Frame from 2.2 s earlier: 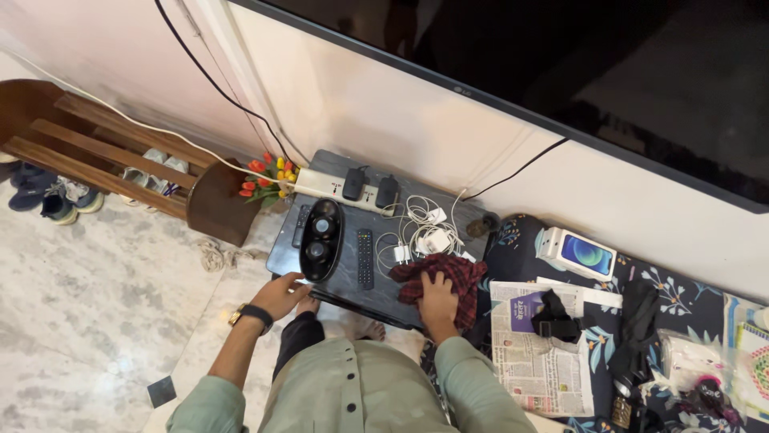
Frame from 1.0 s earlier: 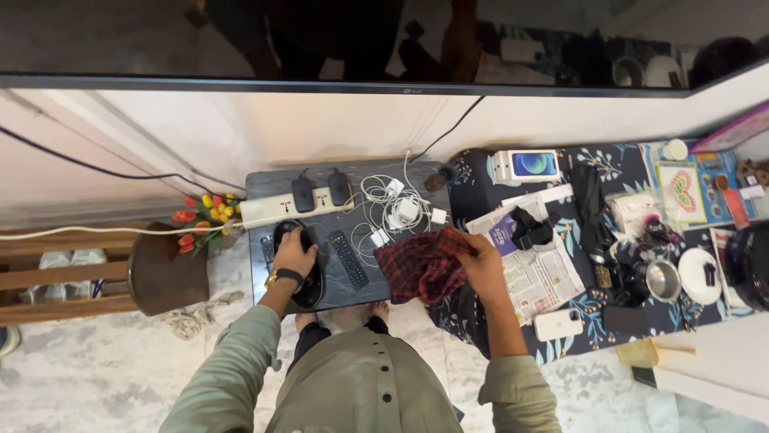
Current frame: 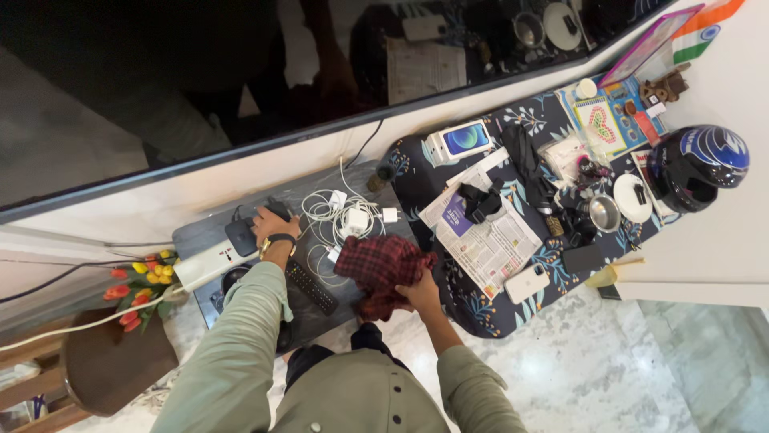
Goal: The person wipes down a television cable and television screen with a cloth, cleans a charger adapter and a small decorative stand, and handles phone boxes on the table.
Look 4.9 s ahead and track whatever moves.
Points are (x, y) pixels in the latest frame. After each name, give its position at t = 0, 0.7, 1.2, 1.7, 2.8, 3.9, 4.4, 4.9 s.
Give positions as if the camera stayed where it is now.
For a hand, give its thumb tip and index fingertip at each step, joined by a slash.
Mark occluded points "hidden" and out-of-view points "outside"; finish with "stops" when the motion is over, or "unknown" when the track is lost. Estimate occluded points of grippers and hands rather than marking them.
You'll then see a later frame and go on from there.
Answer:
red plaid cloth: (382, 272) (401, 278) (409, 264) (414, 260) (431, 314) (351, 284) (362, 283) (371, 288)
large white charger adapter with cable: (356, 220) (356, 220) (356, 220) (356, 220) hidden (335, 262) (348, 265) (360, 270)
left hand: (298, 219)/(256, 208) (298, 223)/(260, 211) (294, 242)/(272, 217) (328, 256)/(318, 234) (365, 228)/(350, 213) (341, 250)/(340, 249) (347, 244)/(348, 246) (362, 261)/(364, 248)
right hand: (397, 286)/(413, 268) (434, 269)/(434, 272) (446, 258)/(445, 241) (468, 255)/(462, 244) (493, 315)/(483, 307) (354, 255)/(355, 246) (364, 265)/(369, 256) (383, 262)/(385, 255)

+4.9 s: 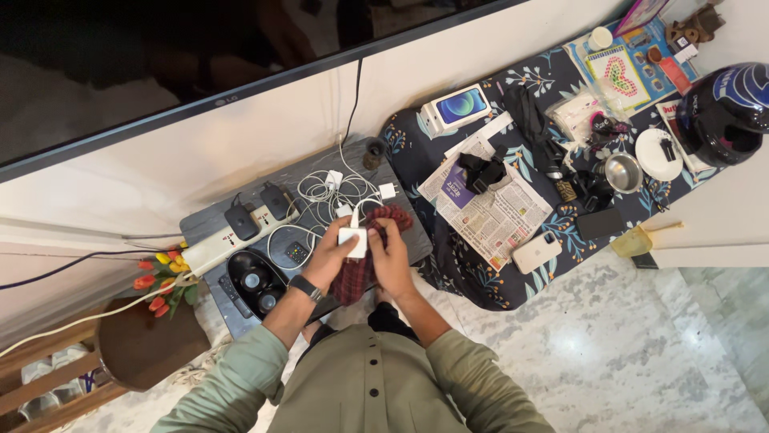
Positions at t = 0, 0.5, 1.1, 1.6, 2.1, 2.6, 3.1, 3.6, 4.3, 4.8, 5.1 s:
red plaid cloth: (361, 259) (371, 257) (358, 276) (341, 291) (321, 300) (326, 298) (342, 293) (329, 302) (334, 304) (345, 308) (333, 318)
large white charger adapter with cable: (352, 242) (355, 255) (342, 267) (322, 270) (298, 287) (300, 293) (314, 272) (312, 276) (310, 288) (293, 318) (300, 330)
left hand: (353, 232)/(356, 221) (348, 247)/(356, 230) (352, 254)/(356, 226) (340, 238)/(343, 239) (320, 243)/(327, 228) (305, 240)/(325, 220) (315, 221)/(341, 230) (318, 225)/(338, 222) (343, 234)/(348, 224) (337, 262)/(338, 219) (335, 259)/(319, 210)
right hand: (371, 232)/(374, 225) (370, 243)/(374, 233) (367, 242)/(369, 232) (350, 255)/(351, 244) (331, 259)/(332, 245) (331, 262)/(332, 245) (368, 247)/(371, 235) (339, 256)/(342, 246) (354, 244)/(359, 236) (370, 238)/(364, 232) (359, 253)/(355, 245)

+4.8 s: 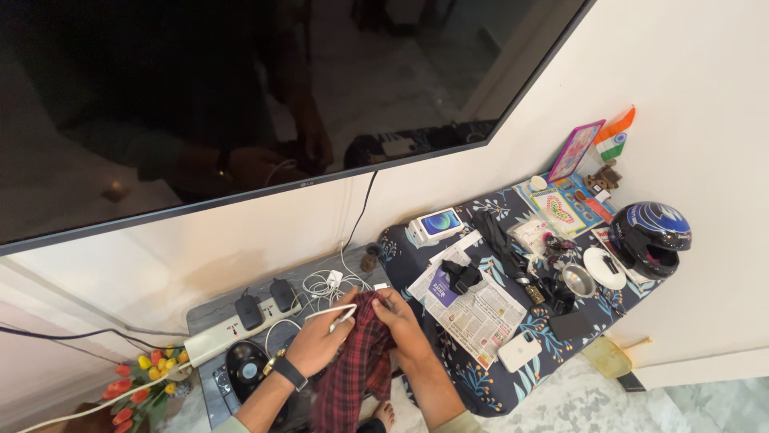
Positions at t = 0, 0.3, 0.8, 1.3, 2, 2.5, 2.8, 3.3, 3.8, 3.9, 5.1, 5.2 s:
red plaid cloth: (354, 367) (345, 374) (361, 370) (366, 358) (366, 339) (372, 315) (337, 344) (358, 335) (355, 364) (352, 360) (382, 353) (371, 360)
large white charger adapter with cable: (338, 324) (340, 342) (324, 354) (320, 361) (327, 350) (319, 336) (335, 326) (340, 318) (367, 309) (362, 310) (353, 321) (351, 323)
left hand: (350, 318)/(351, 282) (347, 318)/(334, 279) (330, 307)/(318, 301) (339, 325)/(339, 310) (343, 323)/(343, 323) (318, 304)/(338, 314) (333, 291)/(344, 296) (326, 288)/(342, 293) (374, 315)/(364, 289) (366, 313)/(358, 291) (343, 333)/(357, 312) (343, 336)/(360, 312)
right hand: (375, 301)/(369, 297) (367, 313)/(363, 307) (347, 336)/(344, 329) (366, 313)/(366, 307) (368, 307)/(370, 302) (410, 286)/(413, 281) (345, 313)/(345, 305) (380, 306)/(379, 301) (371, 317)/(374, 301) (375, 315)/(378, 298) (370, 308)/(365, 298) (370, 309)/(366, 302)

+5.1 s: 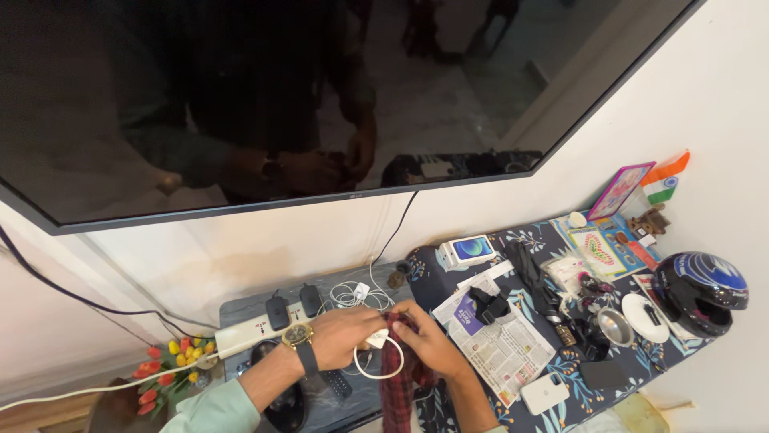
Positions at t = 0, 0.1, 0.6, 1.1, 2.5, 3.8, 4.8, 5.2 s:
red plaid cloth: (401, 375) (389, 381) (377, 373) (386, 349) (381, 357) (369, 368) (421, 361) (449, 325)
large white charger adapter with cable: (376, 338) (374, 341) (363, 311) (352, 319) (366, 326) (364, 333) (404, 328) (400, 348)
left hand: (365, 349)/(381, 330) (366, 352)/(384, 330) (365, 327)/(369, 298) (362, 329)/(361, 300) (371, 325)/(371, 306) (363, 319)/(367, 308) (420, 310)/(407, 295) (420, 342)/(394, 316)
right hand: (395, 327)/(390, 316) (394, 329)/(390, 321) (388, 335)/(384, 320) (414, 321)/(413, 307) (407, 319)/(411, 309) (391, 327)/(397, 319) (415, 298)/(406, 288) (434, 289)/(435, 287)

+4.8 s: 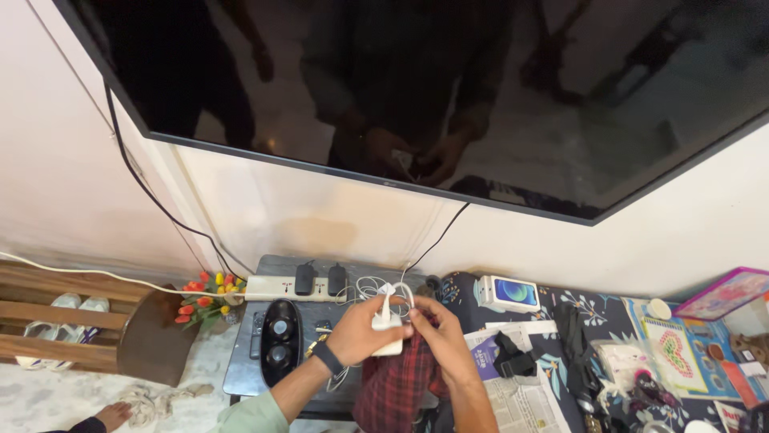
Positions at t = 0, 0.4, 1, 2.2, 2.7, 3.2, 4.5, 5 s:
red plaid cloth: (395, 379) (439, 355) (436, 351) (441, 368) (426, 385) (459, 369) (418, 371) (444, 398)
large white charger adapter with cable: (387, 334) (380, 355) (394, 324) (387, 328) (338, 302) (200, 292) (359, 335) (339, 313)
left hand: (410, 323)/(406, 304) (401, 358)/(390, 322) (406, 350)/(397, 328) (407, 352)/(406, 320) (319, 281)/(345, 272) (167, 279)/(195, 274) (365, 317)/(365, 317) (335, 288)/(340, 293)
right hand: (415, 312)/(412, 299) (438, 311)/(441, 309) (432, 333)/(430, 310) (456, 323)/(458, 291) (409, 351)/(402, 335) (440, 327)/(439, 314) (415, 333)/(413, 319) (423, 357)/(418, 344)

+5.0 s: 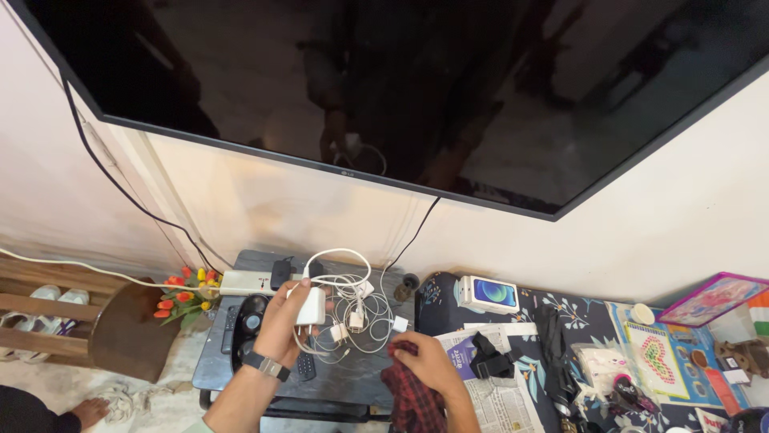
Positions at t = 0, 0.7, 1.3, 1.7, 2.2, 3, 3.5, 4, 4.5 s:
red plaid cloth: (415, 397) (396, 376) (414, 324) (376, 353) (409, 357) (371, 372) (393, 351) (408, 365) (384, 373)
large white charger adapter with cable: (309, 306) (356, 317) (358, 288) (366, 293) (362, 299) (360, 296) (358, 294) (345, 285) (369, 290)
left hand: (305, 281)/(312, 286) (371, 311)/(366, 305) (369, 272)/(365, 275) (381, 286)/(379, 285) (370, 280)/(372, 281) (363, 271)/(369, 275) (357, 268)/(363, 271) (341, 259)/(348, 262) (364, 269)/(368, 272)
right hand: (395, 356)/(392, 342) (373, 334)/(378, 293) (423, 279)/(432, 263) (379, 305)/(385, 272) (393, 307)/(396, 297) (384, 312)/(387, 294) (401, 301)/(411, 283) (409, 306)/(412, 297) (369, 328)/(390, 289)

